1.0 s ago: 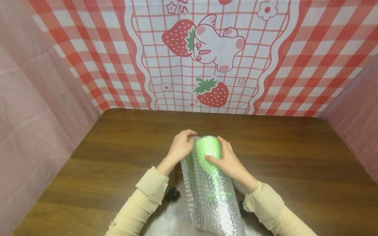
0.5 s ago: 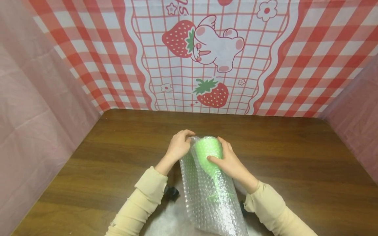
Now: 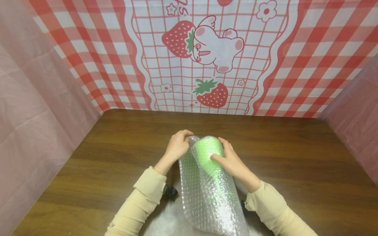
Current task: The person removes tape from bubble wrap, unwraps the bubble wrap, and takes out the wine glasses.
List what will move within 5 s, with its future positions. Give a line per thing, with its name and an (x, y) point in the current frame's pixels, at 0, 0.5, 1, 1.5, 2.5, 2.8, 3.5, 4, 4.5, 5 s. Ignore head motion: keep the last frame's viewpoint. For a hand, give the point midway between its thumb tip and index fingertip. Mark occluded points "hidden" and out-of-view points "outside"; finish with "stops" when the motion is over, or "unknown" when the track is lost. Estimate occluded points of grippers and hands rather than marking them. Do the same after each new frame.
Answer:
green plastic wine glass: (213, 163) (213, 162) (214, 162) (215, 162) (217, 163) (218, 163) (220, 163) (221, 163) (222, 163) (225, 162)
right hand: (218, 146) (220, 145) (221, 146) (223, 146) (227, 147) (228, 148) (231, 147) (234, 148) (235, 140) (233, 133)

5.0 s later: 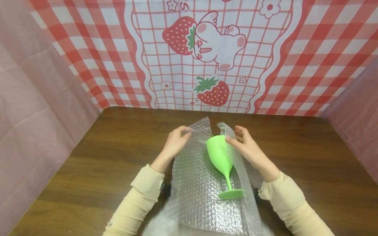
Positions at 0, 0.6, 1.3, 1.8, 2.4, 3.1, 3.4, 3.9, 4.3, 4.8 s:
left hand: (195, 132) (193, 131) (190, 132) (189, 132) (187, 133) stops
right hand: (234, 132) (240, 135) (247, 138) (250, 139) (251, 140) (252, 140) (253, 141) (253, 142) (254, 142) (258, 141)

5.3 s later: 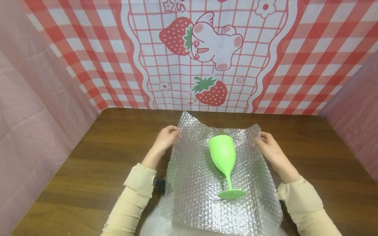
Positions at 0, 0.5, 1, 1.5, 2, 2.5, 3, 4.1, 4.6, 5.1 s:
left hand: (183, 130) (186, 133) (187, 135) stops
right hand: (261, 136) (267, 129) (263, 129) (256, 132) (248, 138) (237, 150) (236, 151) (235, 152) (230, 157) (227, 161)

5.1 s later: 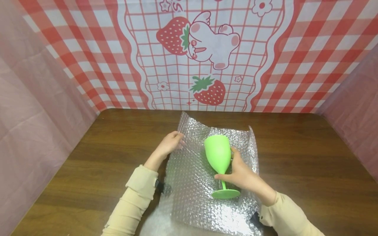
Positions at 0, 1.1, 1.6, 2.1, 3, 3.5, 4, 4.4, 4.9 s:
green plastic wine glass: (220, 161) (221, 161) (221, 160) (221, 157) (227, 146) (231, 142) (231, 140) (234, 138) (236, 136)
right hand: (226, 160) (230, 160) (230, 160) (230, 159) (234, 151) (236, 149) (236, 148) (237, 146) (240, 144)

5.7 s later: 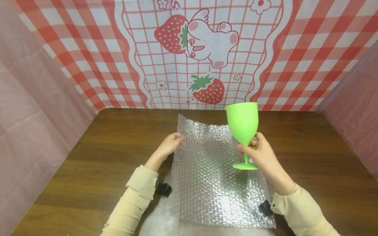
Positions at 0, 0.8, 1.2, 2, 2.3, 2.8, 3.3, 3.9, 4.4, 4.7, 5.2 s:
green plastic wine glass: (244, 130) (250, 128) (250, 128) (254, 126) (257, 125) (266, 122) (279, 118) (292, 119) (295, 120) (297, 121) (295, 124)
right hand: (245, 140) (249, 137) (248, 137) (252, 135) (254, 136) (263, 132) (276, 130) (283, 129) (285, 128) stops

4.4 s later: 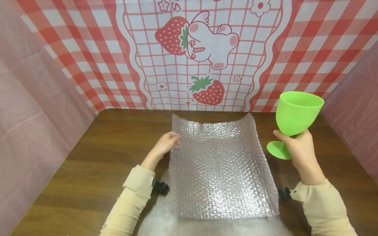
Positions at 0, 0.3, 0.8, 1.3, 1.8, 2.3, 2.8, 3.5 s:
green plastic wine glass: (294, 121) (295, 122) (294, 125) (292, 127) (294, 131) stops
right hand: (283, 129) (285, 127) (286, 129) (282, 133) (279, 135) (279, 137) (278, 138) (281, 143)

